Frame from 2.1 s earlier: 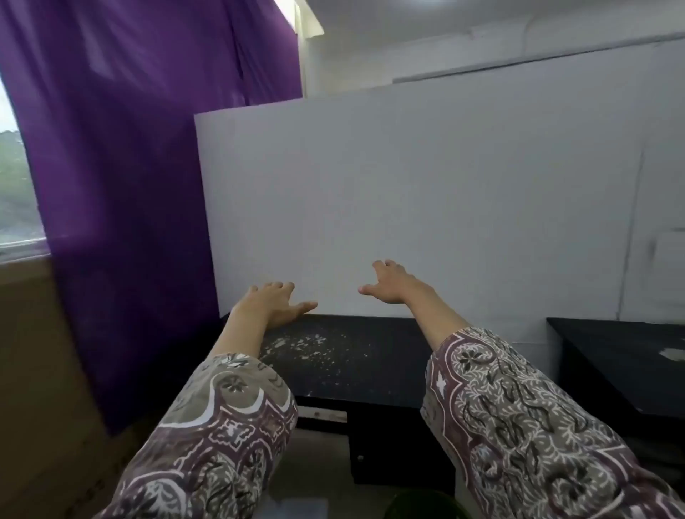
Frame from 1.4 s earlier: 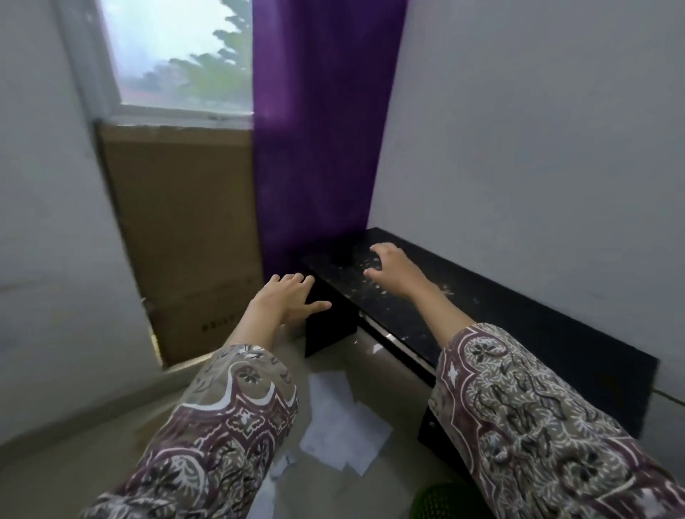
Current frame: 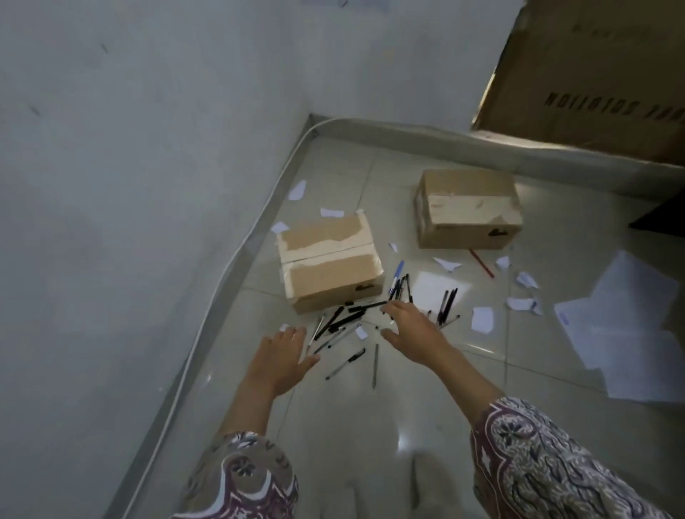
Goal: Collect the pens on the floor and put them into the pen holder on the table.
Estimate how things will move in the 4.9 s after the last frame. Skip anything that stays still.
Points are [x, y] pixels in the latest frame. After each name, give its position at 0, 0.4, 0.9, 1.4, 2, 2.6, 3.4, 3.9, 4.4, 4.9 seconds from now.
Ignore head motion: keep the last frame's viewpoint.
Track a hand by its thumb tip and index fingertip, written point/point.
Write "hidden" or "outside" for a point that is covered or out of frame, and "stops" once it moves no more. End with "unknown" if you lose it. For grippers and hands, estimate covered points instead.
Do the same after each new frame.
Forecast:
first pair of clear pens with black caps: [356, 363] [356, 363] [356, 363] [368, 358] [371, 353] [372, 349] [381, 339] [384, 315] [447, 254] outside
second pair of clear pens with black caps: [398, 344] [398, 344] [398, 344] [390, 340] [390, 336] [411, 310] [411, 316] [413, 307] [479, 275] outside
left hand: [317, 351]/[305, 327] [340, 365]/[335, 348] [353, 362]/[347, 351] [367, 355]/[363, 349] [371, 347]/[368, 348] [372, 335]/[374, 336] [383, 328]/[388, 327] [387, 304]/[389, 303] [444, 259]/[450, 256] outside
right hand: [381, 326]/[381, 303] [368, 352]/[372, 340] [376, 345]/[376, 337] [397, 348]/[395, 343] [395, 342]/[394, 334] [412, 328]/[414, 330] [409, 316]/[409, 322] [414, 303]/[414, 311] [482, 270]/[486, 280] outside

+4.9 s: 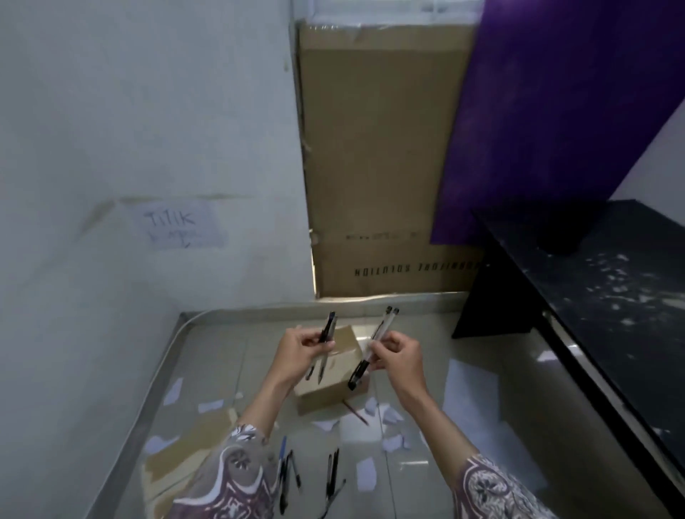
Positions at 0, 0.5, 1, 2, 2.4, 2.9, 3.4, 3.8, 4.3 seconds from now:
first pair of clear pens with black caps: [324, 344] [415, 266] [531, 207] hidden hidden hidden hidden hidden hidden
second pair of clear pens with black caps: [372, 348] [490, 275] [618, 219] hidden hidden hidden hidden hidden hidden
left hand: [334, 345]/[332, 338] [426, 269]/[426, 267] [540, 206]/[539, 206] [571, 218]/[566, 204] [567, 223]/[554, 205] [543, 242]/[527, 227] [435, 330]/[416, 309] [321, 478]/[302, 446] outside
right hand: [371, 343]/[373, 350] [485, 271]/[489, 278] [606, 217]/[612, 219] [580, 217]/[583, 209] [589, 227]/[598, 218] [578, 247]/[587, 241] [494, 325]/[498, 311] [400, 455]/[399, 426] outside

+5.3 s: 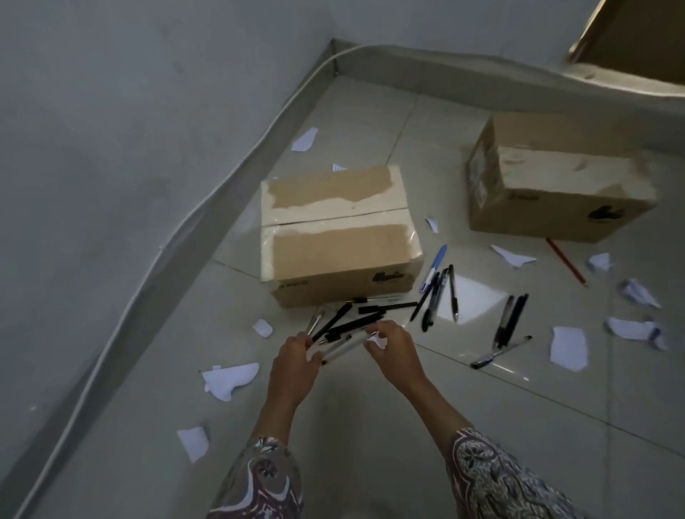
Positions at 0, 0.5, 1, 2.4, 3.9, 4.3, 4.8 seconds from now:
bunch of a black pen and a silver pen: [326, 322] [315, 325] [321, 320] [283, 328] [286, 323] [346, 231] hidden
pair of translucent grey pens: [345, 347] [345, 347] [345, 347] [327, 354] [340, 318] [450, 228] hidden
left hand: [319, 350]/[312, 349] [306, 335]/[304, 333] [306, 326]/[312, 308] [273, 339]/[280, 342] [293, 327]/[288, 338] [365, 230]/[372, 240] unknown
right hand: [368, 339]/[366, 331] [355, 318]/[352, 312] [374, 320]/[368, 314] [356, 368]/[352, 365] [334, 323]/[334, 324] [453, 229]/[459, 229] unknown

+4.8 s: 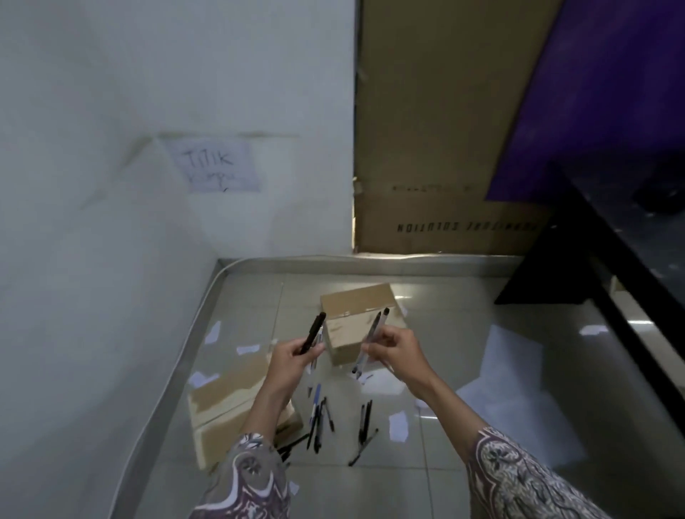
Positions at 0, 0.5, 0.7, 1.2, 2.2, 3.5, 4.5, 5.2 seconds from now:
bunch of a black pen and a silver pen: [312, 340] [425, 244] [473, 221] [654, 123] [682, 141] hidden hidden hidden
pair of translucent grey pens: [370, 342] [506, 253] [579, 227] outside outside hidden hidden hidden
left hand: [327, 346]/[326, 343] [440, 242]/[442, 254] [491, 210]/[491, 211] [667, 124]/[674, 130] outside [588, 204]/[563, 199] [344, 433]/[331, 426] [281, 470]/[275, 463]
right hand: [366, 348]/[365, 345] [498, 255]/[500, 256] [568, 228]/[571, 231] outside outside [652, 206]/[660, 197] [398, 409]/[398, 392] [303, 461]/[306, 447]

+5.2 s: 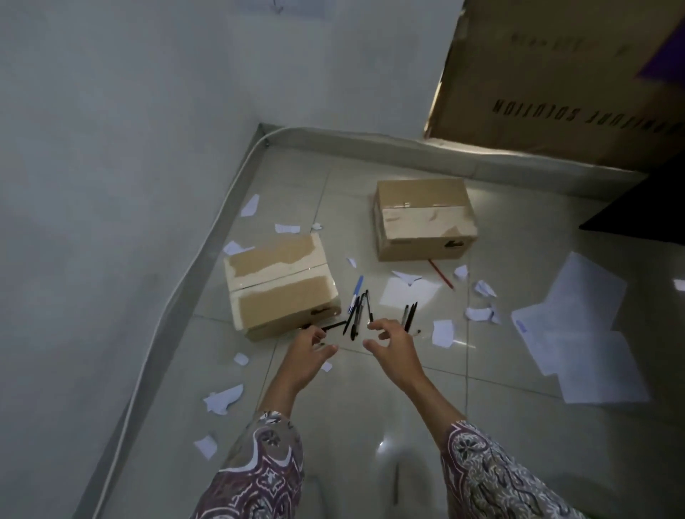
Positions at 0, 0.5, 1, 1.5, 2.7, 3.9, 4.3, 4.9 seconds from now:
bunch of black and silver-tipped pens: hidden [314, 347] [310, 346] [290, 351] [284, 356] [282, 360] [284, 360] [289, 353]
pair of black pens: [333, 325] [333, 325] [333, 325] [333, 325] [333, 325] [303, 340] [306, 340] [327, 330]
left hand: [337, 344]/[329, 336] [311, 355]/[308, 351] [308, 348]/[310, 345] [284, 353]/[287, 349] [284, 348]/[289, 350] [280, 349]/[284, 351] [283, 351]/[284, 352] [289, 340]/[294, 342]
right hand: [364, 340]/[367, 326] [339, 348]/[340, 340] [335, 337]/[334, 330] [315, 346]/[307, 338] [291, 356]/[289, 356] [314, 340]/[306, 337] [320, 363]/[317, 355] [323, 337]/[326, 338]

